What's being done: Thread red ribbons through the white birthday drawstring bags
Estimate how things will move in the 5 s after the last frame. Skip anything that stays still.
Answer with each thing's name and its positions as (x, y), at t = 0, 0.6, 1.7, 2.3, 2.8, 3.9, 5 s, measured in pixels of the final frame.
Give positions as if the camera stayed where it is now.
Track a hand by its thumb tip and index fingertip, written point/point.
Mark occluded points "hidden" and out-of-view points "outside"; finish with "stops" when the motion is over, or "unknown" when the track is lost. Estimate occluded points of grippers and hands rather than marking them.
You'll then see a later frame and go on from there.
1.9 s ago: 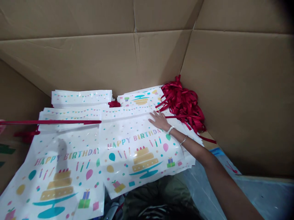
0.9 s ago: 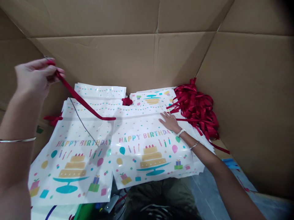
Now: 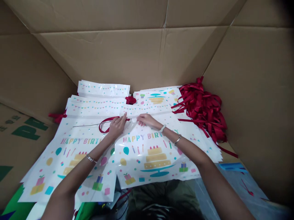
white birthday drawstring bag: (154, 145) (153, 145) (154, 146) (166, 142) stops
red ribbon: (105, 124) (101, 123) (109, 129) (116, 126) (119, 125) (120, 125) (118, 121)
thin metal threading wire: (90, 125) (90, 125) (73, 140) (76, 135) (80, 132) (86, 136) (97, 134)
left hand: (126, 121)/(127, 112) (125, 118)/(127, 119) (120, 122)/(118, 124) (128, 122)/(126, 123) (129, 122)/(128, 123) (132, 122)/(130, 123) (112, 119)/(107, 122)
right hand: (137, 118)/(138, 122) (128, 120)/(130, 124) (129, 123)/(130, 121) (144, 126)/(144, 120) (145, 126)/(144, 120) (133, 128)/(135, 119) (134, 127)/(135, 119)

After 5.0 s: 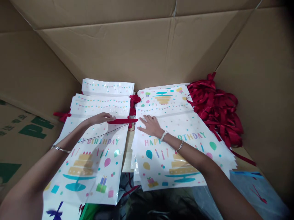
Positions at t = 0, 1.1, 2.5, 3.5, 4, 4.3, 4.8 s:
red ribbon: (122, 121) (125, 122) (124, 122) (126, 123) (127, 123) stops
thin metal threading wire: (101, 134) (102, 134) (115, 126) (122, 124) stops
left hand: (116, 119)/(111, 121) (116, 127)/(116, 128) (113, 126)/(113, 126) (119, 124)/(122, 122) (122, 122)/(124, 125) unknown
right hand: (138, 128)/(140, 118) (136, 128)/(138, 118) (172, 115)/(166, 110) stops

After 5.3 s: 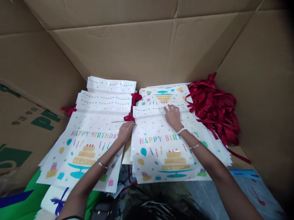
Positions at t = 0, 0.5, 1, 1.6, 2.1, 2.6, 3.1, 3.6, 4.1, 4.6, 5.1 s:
white birthday drawstring bag: (169, 144) (169, 143) (170, 143) (170, 143) (171, 143) (171, 143) (169, 143) (153, 140) (152, 139) stops
red ribbon: (130, 119) (129, 119) (129, 120) (129, 120) (134, 122) (134, 121) (133, 119) (121, 115) stops
left hand: (133, 125)/(136, 125) (135, 126)/(136, 126) (115, 125)/(114, 122) (114, 122)/(112, 122) (131, 120)/(130, 119) (136, 123)/(134, 124) (136, 120)/(133, 122) (123, 115)/(121, 117) stops
right hand: (166, 113)/(162, 109) (137, 128)/(135, 125) (137, 128)/(136, 125) (137, 128)/(135, 125) (138, 128)/(136, 125) (139, 127)/(137, 124) (137, 125)/(134, 121) (180, 108)/(178, 107) (175, 102)/(177, 100) (176, 102)/(177, 100) (175, 103)/(175, 102)

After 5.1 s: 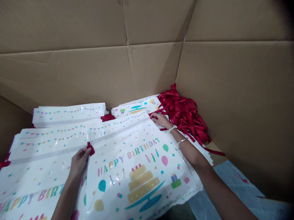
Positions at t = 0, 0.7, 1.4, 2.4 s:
thin metal threading wire: hidden hidden (157, 114) (139, 109)
right hand: (150, 117)/(150, 116) (152, 117)/(149, 117) (163, 109)/(165, 105) (145, 104)/(146, 103)

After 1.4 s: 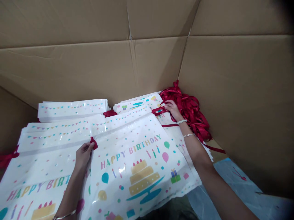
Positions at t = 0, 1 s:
thin metal threading wire: (159, 111) (141, 106)
right hand: (165, 106)/(167, 102) (147, 101)/(148, 100)

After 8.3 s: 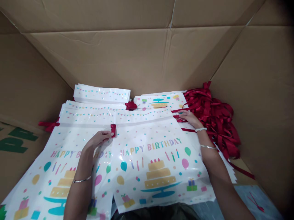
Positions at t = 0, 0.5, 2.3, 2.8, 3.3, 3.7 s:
left hand: (113, 132)/(108, 135) (115, 136)/(110, 137) (117, 135)/(113, 138) stops

